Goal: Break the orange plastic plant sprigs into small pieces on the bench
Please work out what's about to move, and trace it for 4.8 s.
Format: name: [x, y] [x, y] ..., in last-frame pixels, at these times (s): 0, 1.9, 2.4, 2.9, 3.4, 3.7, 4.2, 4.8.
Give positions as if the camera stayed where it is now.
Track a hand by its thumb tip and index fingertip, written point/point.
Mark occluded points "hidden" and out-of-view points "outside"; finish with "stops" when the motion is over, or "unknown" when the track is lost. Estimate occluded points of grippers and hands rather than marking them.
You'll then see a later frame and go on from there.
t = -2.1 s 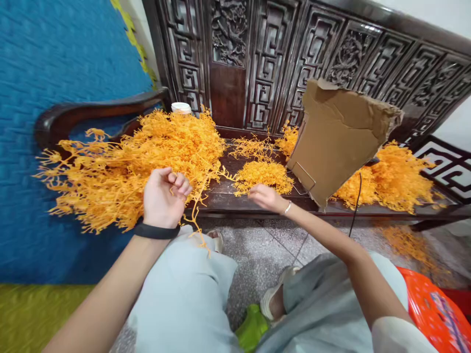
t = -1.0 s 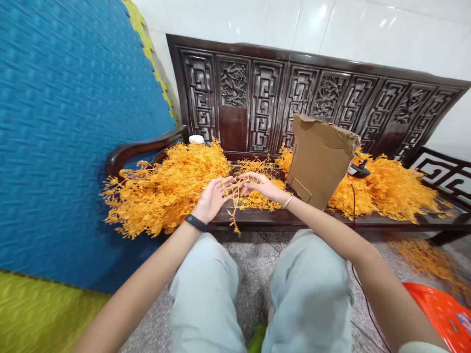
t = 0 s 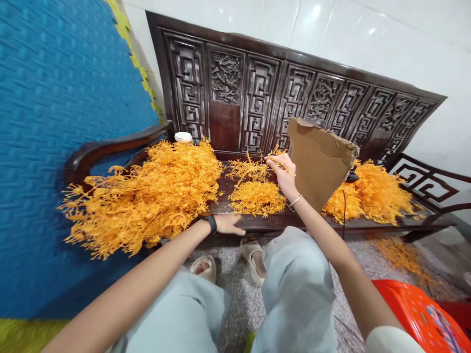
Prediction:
leafy orange plastic sprig: hidden hidden hidden [199, 165] [200, 162] [202, 158] [209, 144] [203, 149]
left hand: [245, 234]/[244, 226] [192, 217]/[191, 203] [188, 204]/[186, 182] [186, 207]/[185, 185] [184, 204]/[182, 183] [188, 212]/[179, 188] [188, 216]/[183, 193] [168, 156]/[180, 153]
right hand: [268, 160]/[264, 159] [180, 167]/[186, 169] [185, 154]/[190, 158] [202, 162]/[210, 165] [203, 165]/[211, 165] [208, 157]/[217, 160] [215, 123]/[226, 129] [195, 124]/[206, 128]

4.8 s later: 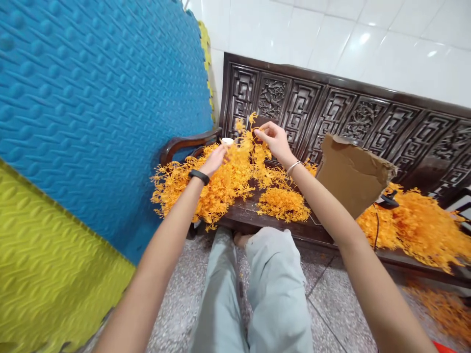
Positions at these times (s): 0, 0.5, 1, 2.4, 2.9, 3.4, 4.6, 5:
leafy orange plastic sprig: [255, 148] [254, 146] hidden [262, 241] [259, 232] [287, 199] [281, 229] [281, 231]
left hand: [226, 151]/[232, 151] [236, 167]/[236, 152] [213, 160]/[211, 159] [279, 208]/[277, 215] [271, 207]/[268, 211] [300, 185]/[293, 191] [292, 216]/[284, 223] [297, 219]/[286, 229]

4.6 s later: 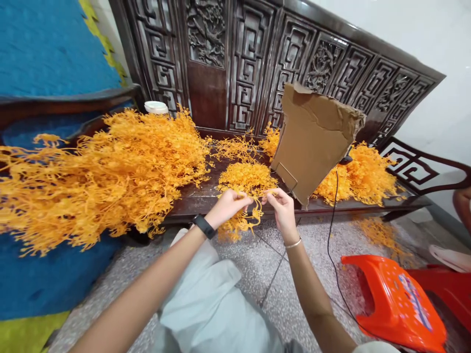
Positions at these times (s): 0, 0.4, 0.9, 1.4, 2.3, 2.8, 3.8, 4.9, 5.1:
leafy orange plastic sprig: [241, 220] [244, 219] [256, 206] [232, 210] [234, 213] [232, 218] [250, 226] [232, 211] [233, 209]
left hand: [254, 199]/[245, 211] [261, 201]/[249, 217] [264, 200]/[260, 206] [243, 188]/[240, 202] [244, 197]/[240, 201] [245, 201]/[241, 208] [274, 193]/[261, 211] [247, 177]/[247, 190] [245, 178]/[244, 191]
right hand: [266, 195]/[264, 195] [268, 197]/[266, 195] [274, 184]/[275, 183] [275, 185]/[277, 182] [261, 190]/[260, 184] [259, 188]/[257, 183] [273, 197]/[274, 200] [259, 189]/[264, 184] [260, 193]/[260, 190]

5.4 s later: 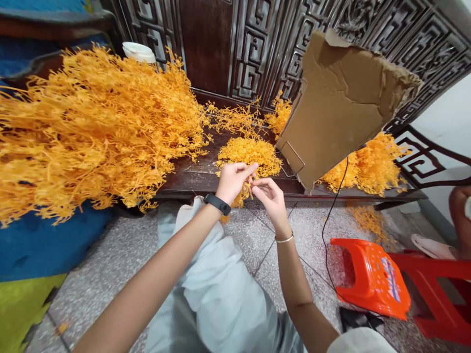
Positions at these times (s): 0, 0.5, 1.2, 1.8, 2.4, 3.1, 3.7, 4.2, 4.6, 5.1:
leafy orange plastic sprig: [241, 194] [240, 204] [248, 206] [245, 209] [241, 198] [236, 194] [244, 198] [245, 200] [240, 200] [240, 196]
left hand: [260, 163]/[256, 177] [258, 169]/[260, 179] [261, 189]/[267, 177] [263, 187]/[256, 193] [230, 153]/[231, 173] [244, 170]/[240, 169] [244, 167]/[250, 169] [256, 191]/[259, 184] [257, 179]/[254, 190] [255, 194]/[245, 199]
right hand: [254, 189]/[254, 185] [250, 196]/[248, 186] [263, 188]/[261, 186] [265, 185]/[264, 191] [284, 172]/[279, 170] [263, 182]/[259, 179] [257, 184]/[256, 186] [259, 183]/[258, 184] [262, 183]/[266, 177] [244, 197]/[249, 177]

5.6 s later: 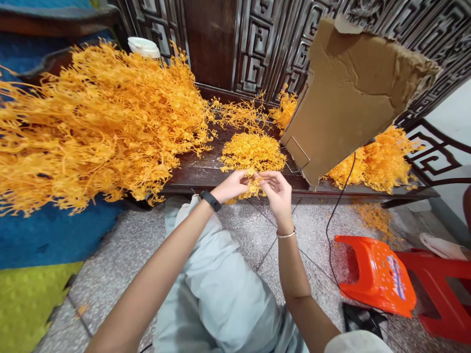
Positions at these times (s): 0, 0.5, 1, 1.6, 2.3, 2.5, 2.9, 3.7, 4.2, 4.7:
leafy orange plastic sprig: [249, 188] [247, 190] [247, 191] [248, 191] [243, 194] [242, 194] [241, 195] [248, 204] [252, 206] [264, 213]
left hand: [250, 190]/[258, 182] [263, 181]/[256, 187] [259, 185]/[254, 185] [258, 183]/[256, 185] [256, 184]/[251, 189] [255, 183]/[250, 189] [247, 178]/[242, 185] [267, 193]/[258, 198] [261, 202]/[253, 203] [284, 199]/[277, 204]
right hand: [261, 181]/[262, 177] [269, 178]/[267, 173] [258, 183]/[261, 174] [262, 181]/[263, 182] [261, 180]/[264, 181] [261, 182]/[265, 181] [272, 177]/[278, 179] [267, 163]/[263, 157] [255, 202]/[253, 196] [288, 187]/[290, 186]

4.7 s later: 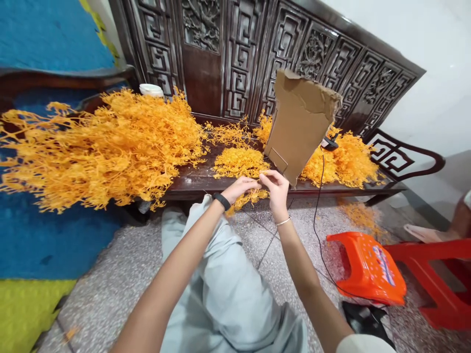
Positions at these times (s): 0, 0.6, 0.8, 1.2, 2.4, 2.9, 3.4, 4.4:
leafy orange plastic sprig: [247, 198] [267, 183] [251, 194] [233, 207] [207, 189] [226, 171] [229, 170] [245, 181]
small orange plastic leaf piece: hidden [327, 119] [292, 123] hidden hidden hidden hidden hidden
left hand: [261, 187]/[256, 192] [263, 170]/[260, 174] [247, 171]/[244, 176] [247, 190]/[242, 195] [244, 160]/[238, 170] [246, 138]/[242, 147] [253, 141]/[247, 148] [241, 132]/[231, 143]
right hand: [261, 176]/[263, 176] [324, 121]/[322, 124] [295, 124]/[296, 126] [262, 158]/[262, 154] [235, 148]/[233, 148] [243, 144]/[242, 147] [252, 142]/[254, 145] [258, 142]/[262, 149]

